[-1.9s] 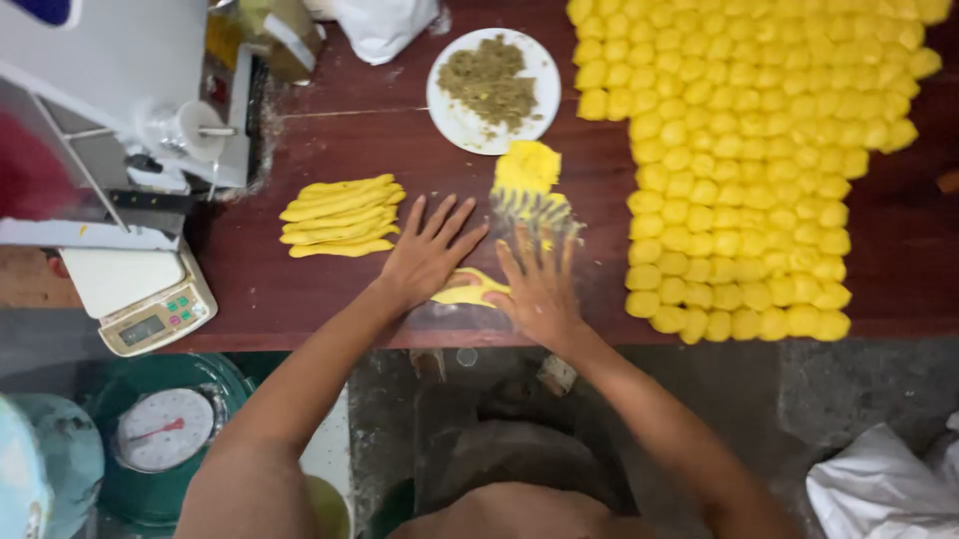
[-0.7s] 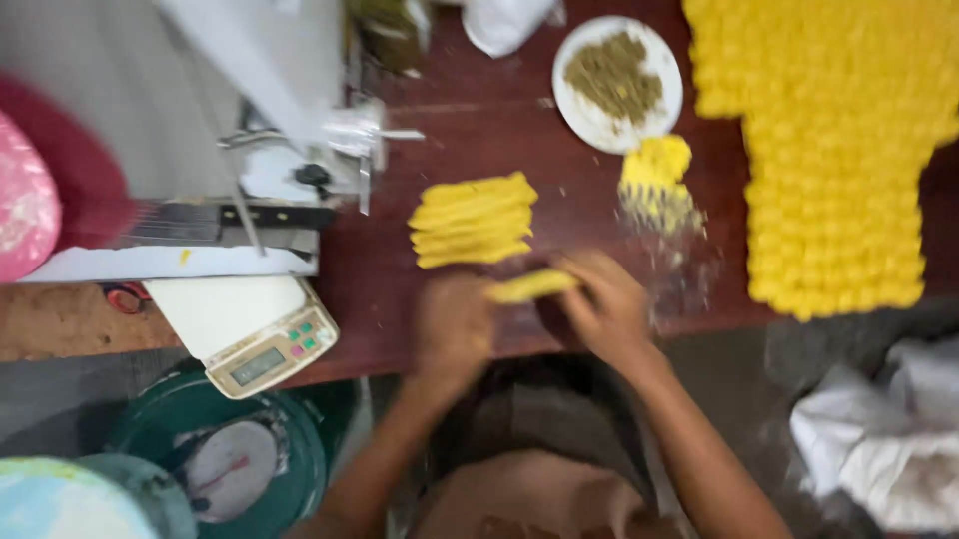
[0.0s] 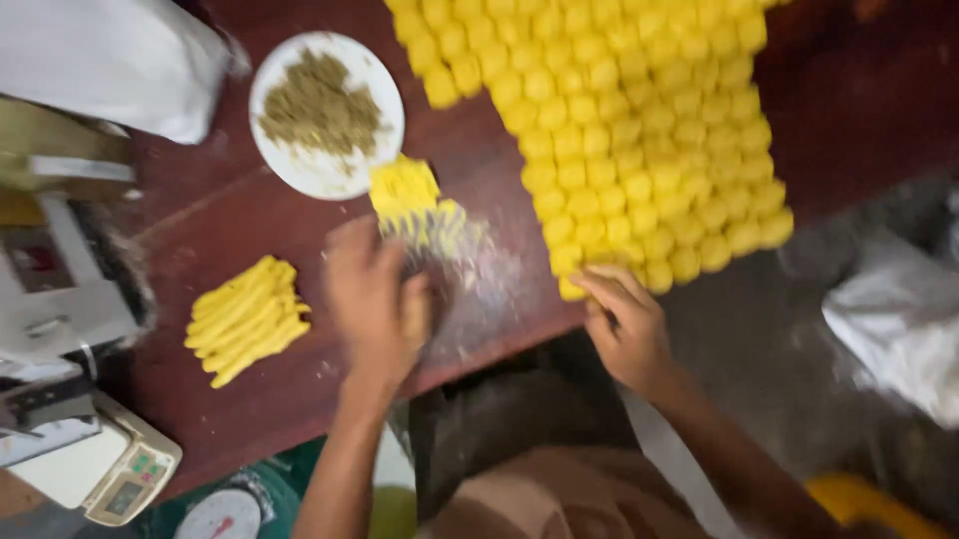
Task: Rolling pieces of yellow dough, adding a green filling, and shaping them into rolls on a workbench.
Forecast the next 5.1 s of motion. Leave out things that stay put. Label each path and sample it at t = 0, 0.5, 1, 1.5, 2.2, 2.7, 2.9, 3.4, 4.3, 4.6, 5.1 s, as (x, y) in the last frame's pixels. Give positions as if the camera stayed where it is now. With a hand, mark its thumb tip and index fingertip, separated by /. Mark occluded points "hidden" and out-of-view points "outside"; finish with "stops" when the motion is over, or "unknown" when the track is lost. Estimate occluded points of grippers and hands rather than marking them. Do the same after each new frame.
yellow dough piece: (441, 90) (426, 65) (366, 347) (324, 382) (370, 386) (289, 474) (260, 504) (363, 504) (428, 340) (434, 332) (422, 323)
left hand: (426, 269)/(404, 231) (420, 78)/(427, 42) (363, 364)/(313, 290) (312, 335)/(353, 353) (324, 373)/(339, 363) (246, 461)/(283, 471) (231, 479)/(262, 500) (326, 475)/(358, 486) (419, 327)/(423, 319) (427, 328)/(434, 319) (408, 325)/(402, 315)
right hand: (588, 301)/(571, 278) (561, 353)/(558, 326) (388, 342)/(390, 306) (313, 394)/(327, 385) (417, 333)/(426, 289) (413, 304)/(409, 240) (391, 340)/(381, 270) (435, 341)/(434, 305) (443, 392)/(450, 333) (428, 383)/(426, 327) (404, 389)/(402, 334)

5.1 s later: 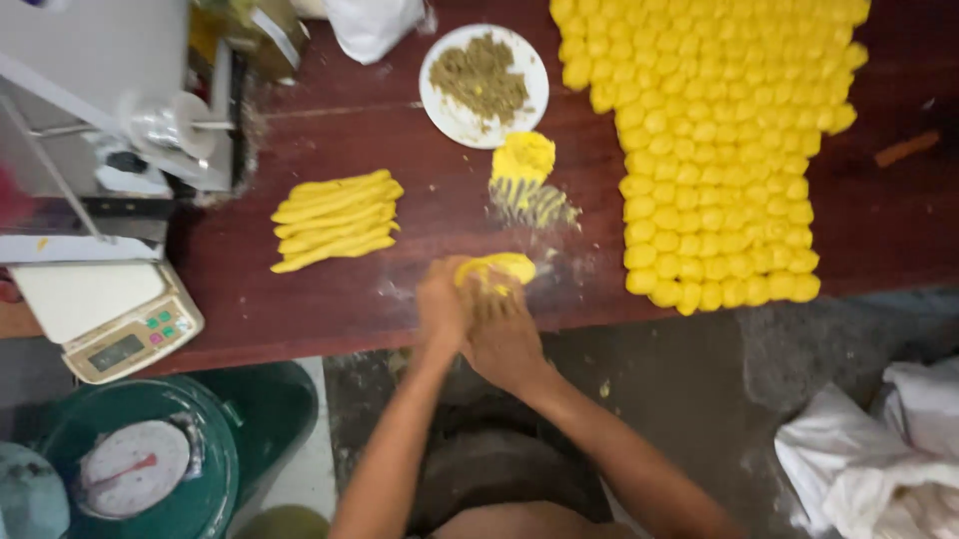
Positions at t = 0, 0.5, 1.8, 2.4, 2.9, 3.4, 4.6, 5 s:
yellow dough piece: (496, 271) (494, 273) (496, 271) (497, 260) (501, 255) (461, 245) (456, 271) (456, 271)
left hand: (473, 277)/(471, 267) (466, 280)/(468, 271) (460, 277)/(461, 269) (461, 271)/(462, 263) (461, 272)/(462, 259) (430, 262)/(427, 252) (366, 294)/(360, 271) (285, 277)/(284, 254)
right hand: (449, 333)/(468, 280) (435, 344)/(462, 280) (459, 347)/(492, 284) (430, 327)/(447, 270) (441, 322)/(448, 274) (406, 291)/(421, 250) (467, 250)/(486, 195) (448, 168)/(485, 124)

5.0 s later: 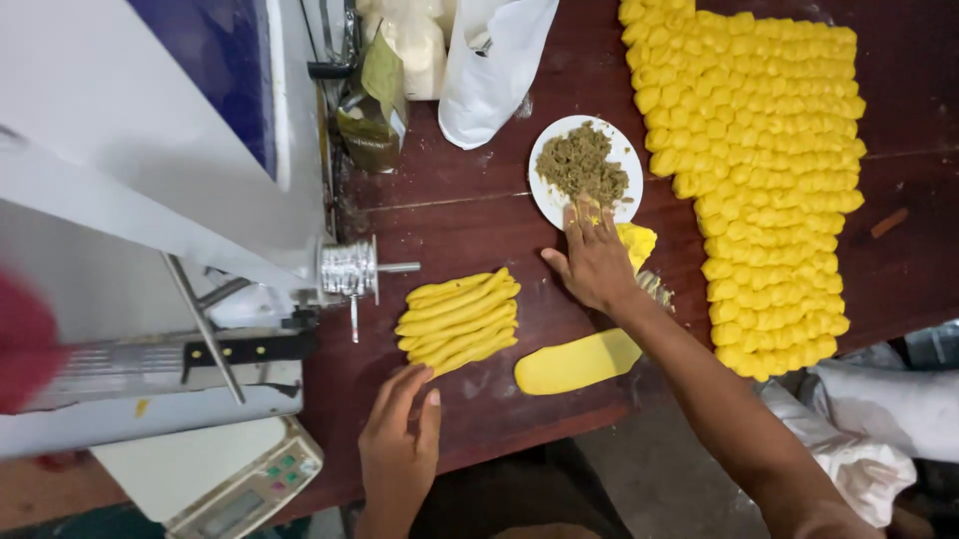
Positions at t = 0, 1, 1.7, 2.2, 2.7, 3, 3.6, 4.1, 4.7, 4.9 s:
yellow dough piece: (578, 362) (578, 362) (578, 362) (578, 362) (578, 362) (578, 362) (565, 345) (569, 334) (552, 343) (538, 342)
pinch of green filling: hidden hidden (576, 217) (586, 267) (519, 321) (523, 326) (529, 332) stops
left hand: (438, 401)/(430, 373) (410, 420)/(405, 396) (409, 433)/(403, 411) (424, 430)/(412, 408) (571, 466)/(563, 445) (572, 452)/(568, 437) (569, 385)/(545, 341) (624, 399)/(582, 344) (600, 403)/(592, 349) (606, 401)/(592, 354)
right hand: (547, 250)/(574, 202) (604, 209)/(588, 198) (572, 216)/(569, 236) (623, 246)/(586, 262) (550, 371)/(533, 352) (580, 384)/(569, 372) (595, 396)/(587, 352) (615, 394)/(621, 346) (618, 383)/(621, 342) (586, 351)/(601, 292)

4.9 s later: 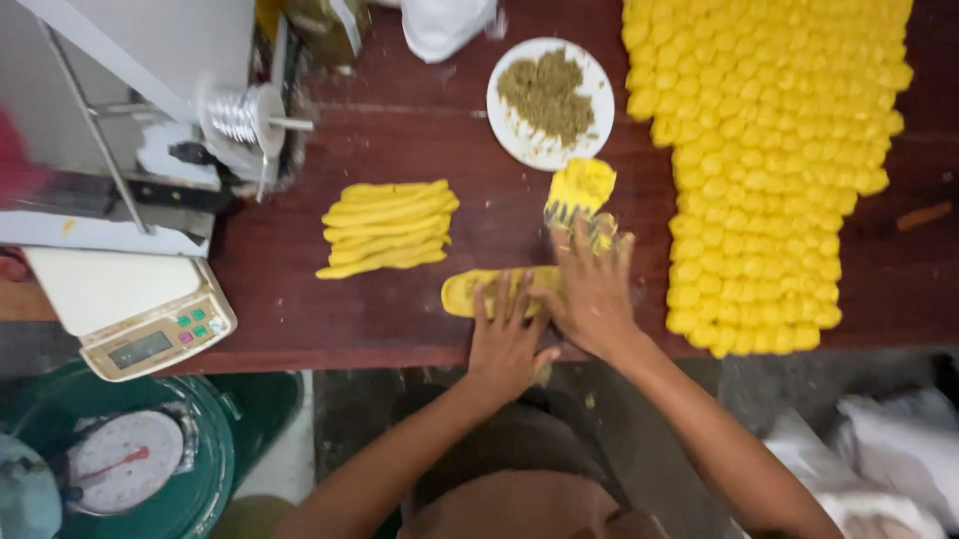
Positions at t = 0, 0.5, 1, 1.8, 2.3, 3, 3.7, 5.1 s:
left hand: (554, 352)/(547, 301) (557, 376)/(541, 321) (534, 368)/(528, 307) (483, 317)/(470, 291) (519, 355)/(524, 305) (521, 325)/(516, 300) (461, 305)/(456, 307) (503, 303)/(506, 246)
right hand: (531, 290)/(556, 227) (475, 243)/(501, 180) (464, 236)/(483, 189) (588, 215)/(573, 199) (538, 334)/(549, 287) (571, 311)/(577, 295) (571, 292)/(582, 285) (505, 305)/(512, 246)

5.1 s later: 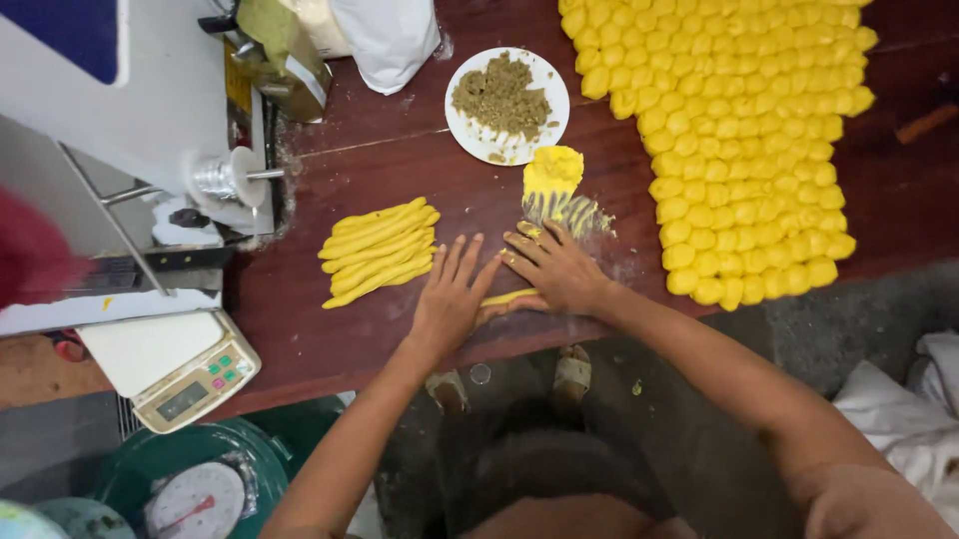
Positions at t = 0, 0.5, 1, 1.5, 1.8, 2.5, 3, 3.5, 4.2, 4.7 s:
yellow dough piece: (508, 298) (508, 302) (514, 332) (452, 312) (395, 275) (385, 289) stops
yellow dough piece: (622, 105) (622, 105) (622, 105) (622, 105) (622, 105) (622, 105) (594, 120) (621, 166) (446, 313) (528, 331)
left hand: (506, 309)/(499, 254) (503, 313)/(497, 276) (502, 349)/(491, 312) (414, 323)/(415, 303) (362, 285)/(330, 255) (382, 282)/(361, 246) (597, 141)/(606, 108) (615, 176)/(645, 124) (416, 278)/(434, 309) (493, 313)/(504, 296)
right hand: (506, 310)/(503, 253) (522, 335)/(511, 281) (525, 361)/(518, 315) (471, 325)/(471, 306) (418, 276)/(411, 243) (562, 300)/(580, 272) (772, 250)/(796, 233) (713, 247)/(705, 221) (428, 320)/(438, 317) (551, 310)/(550, 321)

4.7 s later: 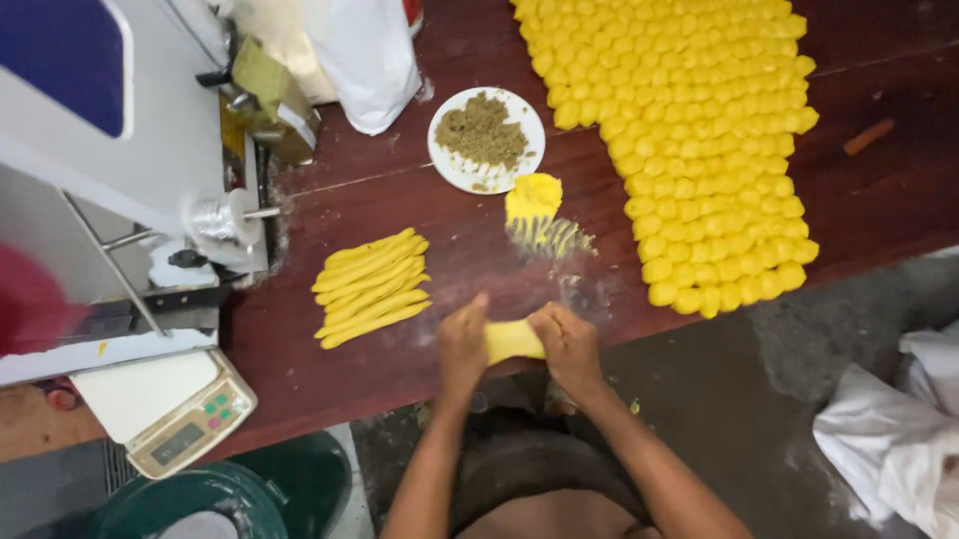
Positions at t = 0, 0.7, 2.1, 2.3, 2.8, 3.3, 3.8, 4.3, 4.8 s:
yellow dough piece: (512, 340) (417, 410) (522, 282) (508, 309) (509, 299) (516, 297) (498, 301) (512, 294) (510, 287)
left hand: (476, 327)/(485, 309) (403, 377)/(407, 409) (512, 295)/(501, 264) (487, 314)/(491, 291) (475, 314)/(479, 296) (486, 314)/(490, 298) (456, 324)/(459, 308) (465, 312)/(469, 297) (459, 303)/(461, 287)
right hand: (532, 316)/(533, 327) (480, 266)/(507, 213) (568, 300)/(556, 268) (491, 373)/(510, 313) (503, 344)/(533, 285) (499, 346)/(521, 294) (484, 338)/(509, 293) (498, 335)/(539, 275) (465, 348)/(490, 290)

